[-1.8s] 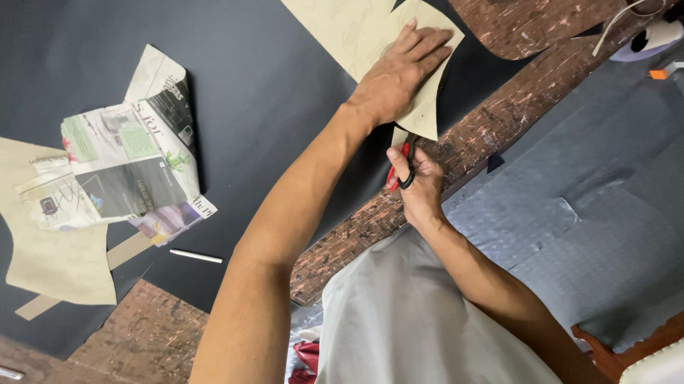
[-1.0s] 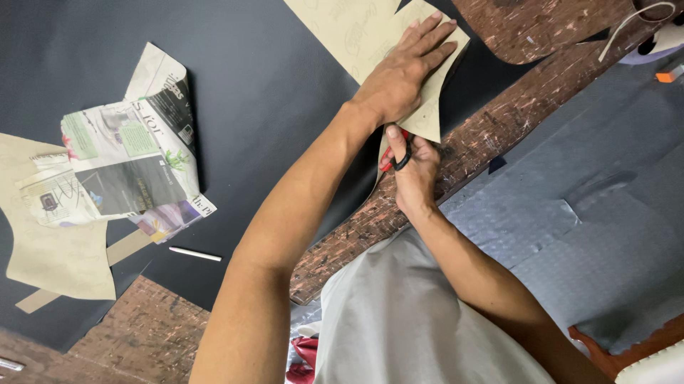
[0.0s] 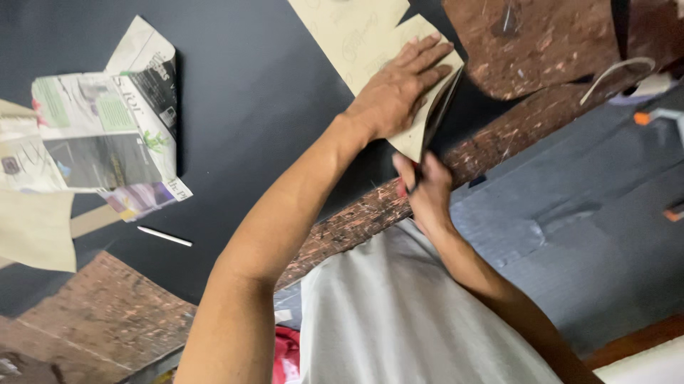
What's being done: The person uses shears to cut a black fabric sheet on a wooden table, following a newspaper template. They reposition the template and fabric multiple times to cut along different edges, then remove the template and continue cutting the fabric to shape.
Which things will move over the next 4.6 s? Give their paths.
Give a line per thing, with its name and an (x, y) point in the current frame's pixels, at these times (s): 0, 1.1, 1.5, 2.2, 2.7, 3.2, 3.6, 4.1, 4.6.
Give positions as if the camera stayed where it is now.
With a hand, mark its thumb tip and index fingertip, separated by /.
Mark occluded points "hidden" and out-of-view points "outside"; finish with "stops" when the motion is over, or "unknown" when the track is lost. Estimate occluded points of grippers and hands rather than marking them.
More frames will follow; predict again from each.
shears with red and black handles: (417, 165) (501, 101) (495, 99) (495, 91) (493, 75) (482, 60) (480, 57) (473, 60) (470, 71)
left hand: (422, 95)/(451, 64) (434, 74)/(419, 14) (434, 75)/(418, 16) (434, 74)/(417, 16) (433, 73)/(410, 13) (432, 75)/(404, 14) (432, 75)/(404, 14) (435, 78)/(397, 9) (438, 69)/(393, 9)
right hand: (401, 165)/(405, 166) (496, 148)/(499, 134) (491, 147)/(500, 133) (491, 135)/(497, 121) (492, 121)/(498, 106) (487, 112)/(492, 95) (483, 107)/(488, 89) (471, 109)/(479, 93) (459, 115)/(467, 100)

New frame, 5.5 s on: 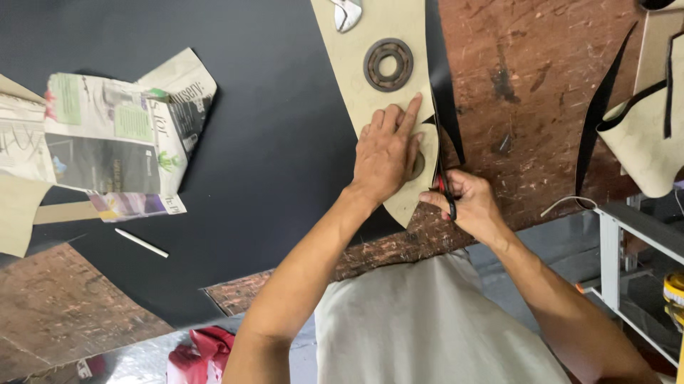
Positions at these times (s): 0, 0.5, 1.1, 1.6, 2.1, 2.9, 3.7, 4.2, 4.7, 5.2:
shears with red and black handles: (441, 171) (439, 160) (438, 156) (436, 143) (435, 126) (429, 97) (436, 70) (436, 51) (437, 36) (439, 23)
left hand: (419, 139)/(418, 94) (413, 137)/(413, 90) (413, 137)/(413, 90) (409, 136)/(411, 89) (392, 147)/(409, 92) (386, 144)/(409, 95) (387, 141)/(408, 97) (386, 145)/(407, 95) stops
right hand: (421, 196)/(430, 191) (419, 189)/(427, 181) (417, 184)/(426, 176) (414, 171)/(424, 164) (411, 158)/(424, 151) (406, 128)/(418, 124) (409, 104)/(421, 100) (412, 88)/(422, 85) (415, 73)/(424, 70) (415, 59)/(426, 56)

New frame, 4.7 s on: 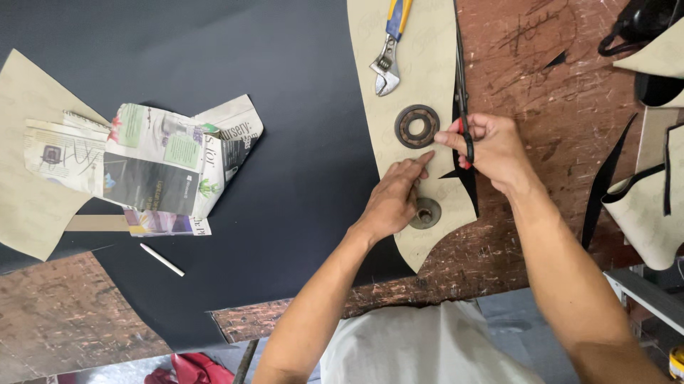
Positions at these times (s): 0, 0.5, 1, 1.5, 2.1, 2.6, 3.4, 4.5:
shears with red and black handles: (463, 107) (465, 97) (467, 81) (469, 60) (469, 39) (497, 104) (516, 154) (519, 148)
left hand: (408, 195)/(433, 152) (407, 197)/(433, 152) (412, 192)/(432, 151) (411, 196)/(431, 152) (416, 189)/(432, 150) (438, 190)/(432, 160) (463, 199)/(435, 170) (465, 195)/(436, 166)
right hand: (440, 135)/(448, 133) (441, 124)/(451, 122) (441, 107)/(452, 104) (444, 89)/(456, 85) (445, 67)/(461, 63) (502, 127)/(491, 132) (554, 184)/(538, 168) (560, 175)/(545, 163)

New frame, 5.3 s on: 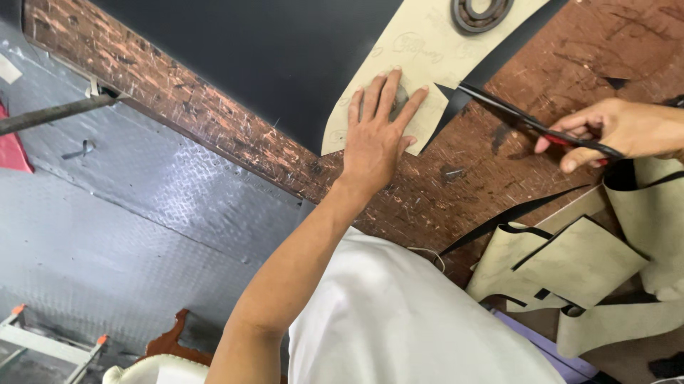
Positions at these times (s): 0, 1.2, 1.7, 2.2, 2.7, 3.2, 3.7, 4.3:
shears with red and black handles: (537, 126) (519, 123) (505, 126) (491, 129) (481, 134) (482, 132) (497, 155) (475, 136)
left hand: (413, 142)/(425, 87) (411, 144)/(423, 88) (411, 142)/(423, 87) (412, 140)/(420, 81) (431, 94)/(426, 89) (425, 107)/(421, 100) (444, 93)/(438, 69) (425, 103)/(412, 81)
right hand: (555, 174)/(546, 152) (532, 167)/(535, 145) (509, 170)/(517, 149) (491, 174)/(501, 159) (481, 176)/(487, 162) (485, 176)/(490, 161) (500, 199)/(502, 185) (473, 181)/(479, 164)

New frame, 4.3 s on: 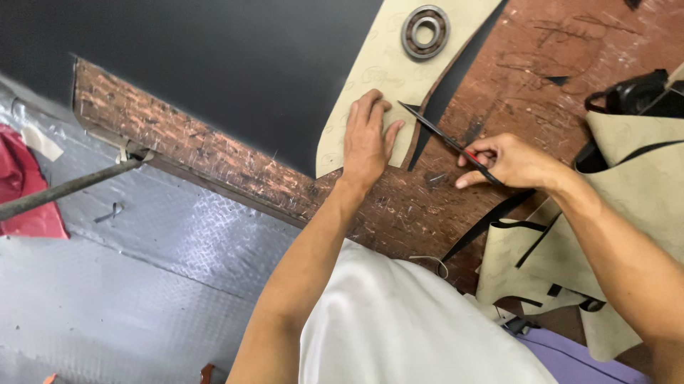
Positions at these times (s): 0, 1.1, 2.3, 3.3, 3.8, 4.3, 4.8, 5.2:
shears with red and black handles: (454, 146) (540, 98) outside outside outside outside outside (444, 239)
left hand: (402, 123)/(388, 107) (408, 112)/(405, 105) outside outside outside outside outside (316, 101)/(314, 77)
right hand: (460, 186)/(464, 171) (517, 139)/(516, 129) (592, 34)/(599, 25) (622, 11)/outside outside outside (610, 47)/(627, 34) (433, 269)/(438, 258)

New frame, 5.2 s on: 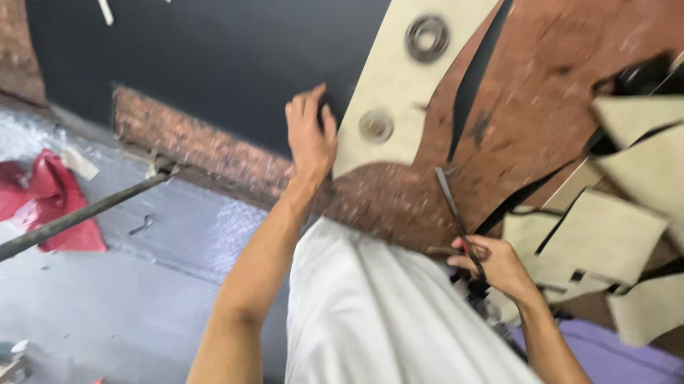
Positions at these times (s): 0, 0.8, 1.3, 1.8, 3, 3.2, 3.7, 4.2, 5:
shears with red and black handles: (462, 231) (346, 181) (344, 146) (348, 134) (363, 96) (362, 94) (368, 78) (378, 60) (387, 38)
left hand: (329, 107)/(325, 85) (310, 159)/(308, 151) (309, 162)/(308, 156) (308, 166)/(307, 163) (306, 170)/(303, 167) (306, 170)/(304, 166) (306, 171)/(302, 169) (305, 172)/(300, 169) (303, 176)/(302, 174)
right hand: (453, 261)/(457, 250) (329, 203)/(333, 196) (320, 160)/(325, 158) (320, 149)/(327, 149) (333, 111)/(341, 116) (332, 108)/(341, 113) (340, 90)/(348, 96) (347, 72)/(355, 78) (359, 50)/(365, 56)

